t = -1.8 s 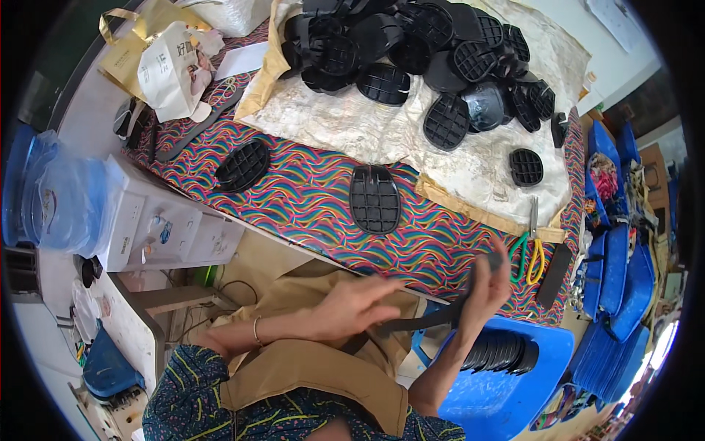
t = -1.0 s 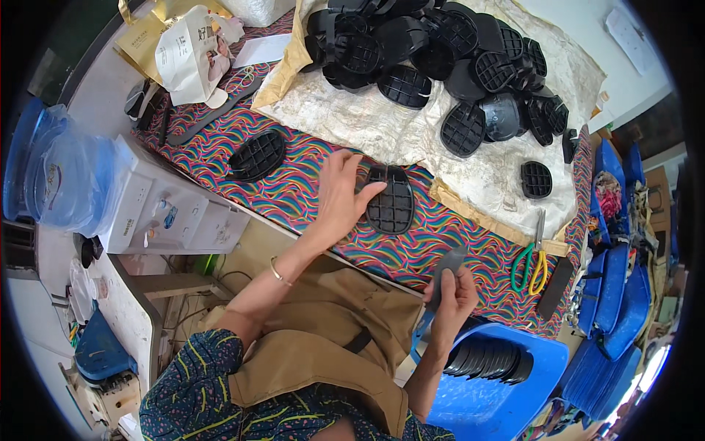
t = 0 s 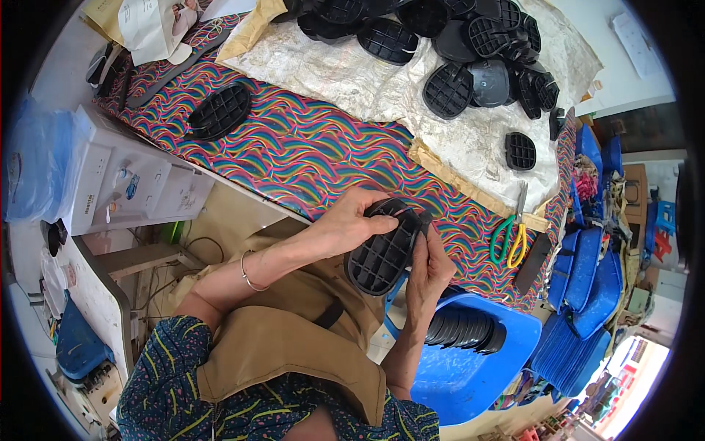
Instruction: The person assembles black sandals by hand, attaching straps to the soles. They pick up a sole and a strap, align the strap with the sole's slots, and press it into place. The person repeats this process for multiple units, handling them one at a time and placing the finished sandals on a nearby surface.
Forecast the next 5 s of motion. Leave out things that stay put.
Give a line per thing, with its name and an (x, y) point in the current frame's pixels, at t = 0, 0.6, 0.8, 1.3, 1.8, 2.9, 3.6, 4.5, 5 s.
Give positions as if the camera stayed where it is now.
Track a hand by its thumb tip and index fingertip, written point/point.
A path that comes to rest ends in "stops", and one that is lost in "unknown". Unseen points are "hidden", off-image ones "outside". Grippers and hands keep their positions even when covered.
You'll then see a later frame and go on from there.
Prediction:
black plastic heel sole with grid pattern: (383, 247) (379, 243) (384, 238) (398, 226) (402, 228) (339, 255) (334, 286) (340, 287) (360, 260)
long black strap: (413, 251) (409, 254) (412, 249) (419, 260) (398, 284) (371, 270) (375, 276) (382, 264) (398, 222)
left hand: (399, 226)/(407, 220) (398, 220)/(404, 217) (399, 213)/(405, 212) (406, 193)/(413, 193) (407, 192)/(411, 192) (318, 263)/(377, 221) (340, 286)/(390, 248) (356, 273)/(366, 235) (382, 241)/(384, 199)
right hand: (419, 237)/(428, 219) (417, 243)/(421, 222) (420, 243)/(421, 221) (412, 265)/(404, 258) (414, 273)/(403, 262) (387, 270)/(372, 264) (429, 284)/(437, 270) (399, 298)/(398, 289) (399, 268)/(393, 266)

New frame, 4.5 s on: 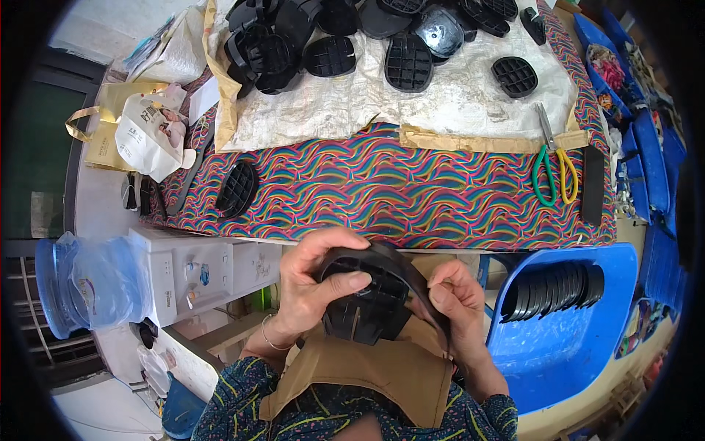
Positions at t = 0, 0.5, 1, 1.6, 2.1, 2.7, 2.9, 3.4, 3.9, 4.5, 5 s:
black plastic heel sole with grid pattern: (365, 298) (380, 266) (403, 231) (407, 221) (403, 231) (377, 230) (379, 228) (392, 240) (408, 249) (386, 240) (402, 247)
long black strap: (397, 262) (401, 216) (398, 182) (400, 173) (402, 185) (372, 176) (374, 174) (392, 181) (418, 229) (379, 192) (397, 200)
left hand: (366, 280)/(360, 243) (383, 242)/(372, 202) (401, 211)/(393, 178) (403, 200)/(396, 169) (404, 210)/(390, 177) (373, 210)/(345, 174) (376, 207)/(349, 171) (394, 214)/(382, 173) (403, 245)/(389, 221) (380, 222)/(349, 190) (399, 229)/(371, 194)
right hand: (434, 289)/(432, 281) (427, 259)/(425, 259) (440, 240)/(432, 228) (432, 261)/(431, 232) (436, 274)/(443, 234) (441, 272)/(427, 240) (430, 280)/(434, 240) (449, 282)/(442, 260) (436, 298)/(437, 272) (443, 258)/(428, 226) (440, 242)/(439, 218)

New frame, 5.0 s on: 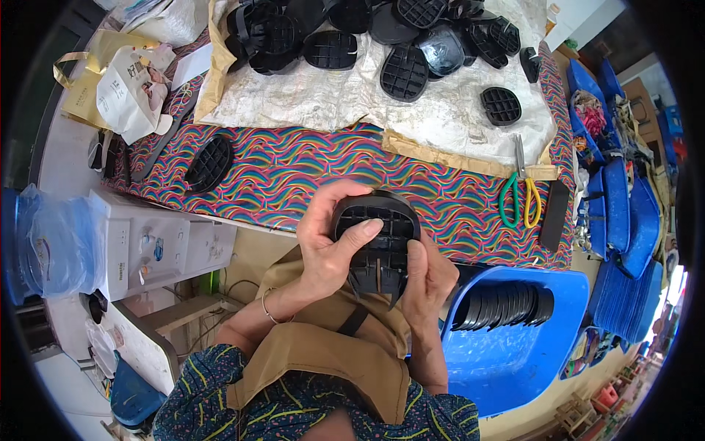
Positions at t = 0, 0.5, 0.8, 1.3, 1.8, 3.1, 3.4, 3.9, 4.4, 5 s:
black plastic heel sole with grid pattern: (377, 244) (383, 254) (412, 253) (406, 250) (403, 257) (413, 229) (408, 235) (402, 245) (390, 251) (359, 265)
long black strap: (378, 198) (388, 202) (415, 191) (403, 197) (403, 202) (429, 179) (420, 185) (410, 197) (398, 200) (372, 218)
left hand: (378, 226)/(357, 189) (391, 233)/(381, 178) (375, 227)/(408, 175) (366, 200)/(408, 192) (384, 251)/(401, 176) (376, 224)/(389, 195) (377, 232)/(383, 202) (380, 217)/(379, 204) (382, 223)/(385, 189) (372, 253)/(387, 193)
right hand: (411, 245)/(412, 223) (417, 231)/(415, 216) (458, 225)/(433, 221) (446, 224)/(427, 221) (448, 230)/(428, 218) (462, 223)/(446, 205) (456, 229)/(442, 208) (442, 235)/(432, 213) (430, 235)/(420, 214) (389, 225)/(381, 214)

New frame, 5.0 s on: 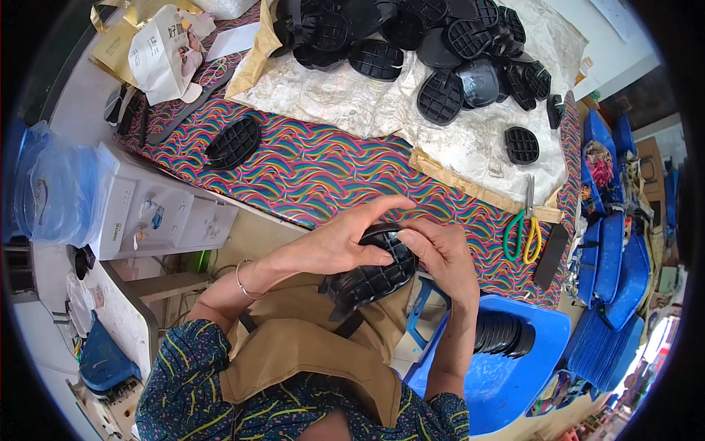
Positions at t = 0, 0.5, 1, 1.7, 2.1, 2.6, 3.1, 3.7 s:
black plastic heel sole with grid pattern: (372, 270) (373, 258) (385, 213) (389, 214) (398, 235) (430, 238) (412, 232) (400, 219)
long black strap: (393, 228) (391, 215) (391, 165) (395, 169) (414, 200) (437, 230) (403, 228) (398, 218)
left hand: (387, 261)/(411, 207) (388, 244)/(403, 194) (392, 197)/(385, 154) (395, 200)/(391, 164) (411, 243)/(420, 185) (410, 255)/(425, 195) (391, 235)/(410, 179) (400, 225)/(403, 167)
right hand: (408, 238)/(401, 227) (413, 235)/(409, 220) (428, 231)/(411, 208) (413, 230)/(403, 242) (430, 231)/(433, 207) (460, 243)/(455, 228) (409, 248)/(411, 217) (406, 235)/(408, 204)

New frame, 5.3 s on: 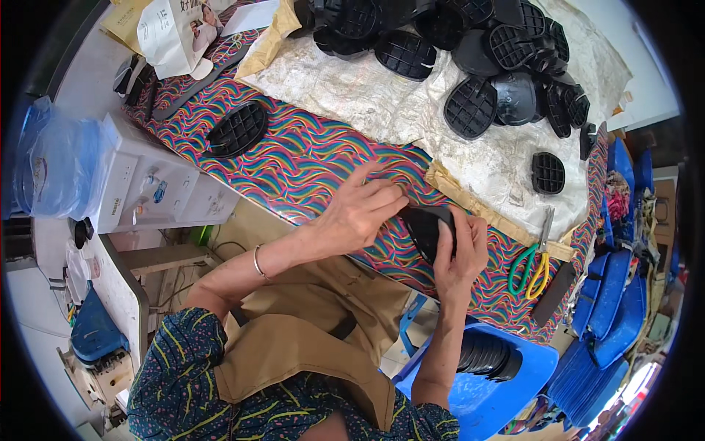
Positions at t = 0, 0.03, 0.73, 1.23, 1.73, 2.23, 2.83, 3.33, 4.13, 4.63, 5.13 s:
black plastic heel sole with grid pattern: (428, 233) (429, 231) (429, 235) (435, 233) (429, 227) (424, 226) (428, 231) (421, 225) (427, 264) (442, 264) (418, 262)
long black strap: (433, 215) (434, 212) (440, 217) (450, 212) (437, 212) (425, 222) (431, 227) (425, 216) (452, 215) (471, 223) (440, 221)
left hand: (396, 217)/(408, 203) (393, 215)/(405, 201) (426, 218)/(436, 203) (436, 209)/(439, 196) (424, 229)/(432, 203) (398, 226)/(425, 208) (414, 232)/(435, 219) (414, 223)/(436, 213) (403, 282)/(440, 242) (401, 248)/(413, 243) (405, 229)/(418, 238)
right hand: (441, 225)/(448, 209) (445, 223)/(453, 207) (445, 226)/(454, 210) (458, 222)/(465, 209) (457, 246)/(453, 227) (434, 237)/(444, 224) (431, 236)/(439, 244) (432, 233)/(433, 239) (479, 271)/(457, 238) (483, 293)/(474, 262) (466, 276)/(450, 247)

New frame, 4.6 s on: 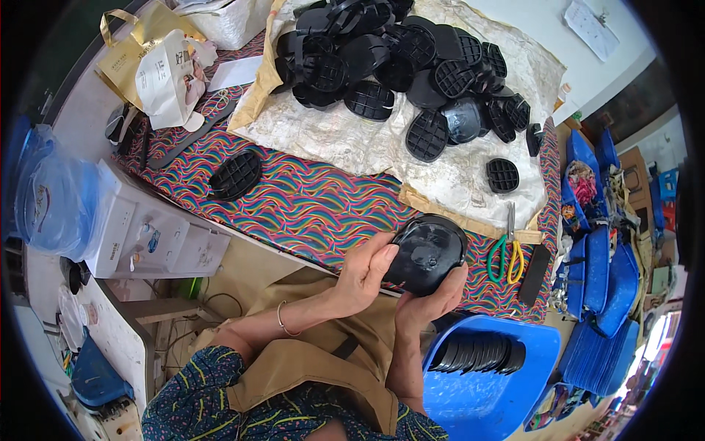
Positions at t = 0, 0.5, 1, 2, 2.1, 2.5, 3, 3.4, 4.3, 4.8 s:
black plastic heel sole with grid pattern: (425, 255) (406, 258) (393, 269) (376, 272) (379, 269) (378, 254) (378, 251) (387, 238) (362, 221) (354, 217)
long black strap: (441, 218) (416, 223) (403, 234) (379, 238) (384, 233) (379, 215) (382, 211) (389, 201) (355, 182) (347, 177)
left hand: (391, 246)/(399, 244) (391, 230)/(402, 239) (394, 238)/(401, 249) (379, 240)/(391, 244) (380, 241)/(392, 235) (374, 233)/(405, 220) (354, 193)/(411, 213) (354, 196)/(398, 201) (328, 178)/(372, 182) (321, 169)/(364, 174)
right hand: (464, 271)/(450, 250) (447, 261)/(429, 244) (429, 258)/(411, 246) (416, 249)/(395, 247) (421, 246)/(396, 245) (424, 237)/(397, 229) (414, 250)/(402, 229) (378, 253)/(410, 223) (366, 248)/(394, 206) (402, 234)/(398, 209)

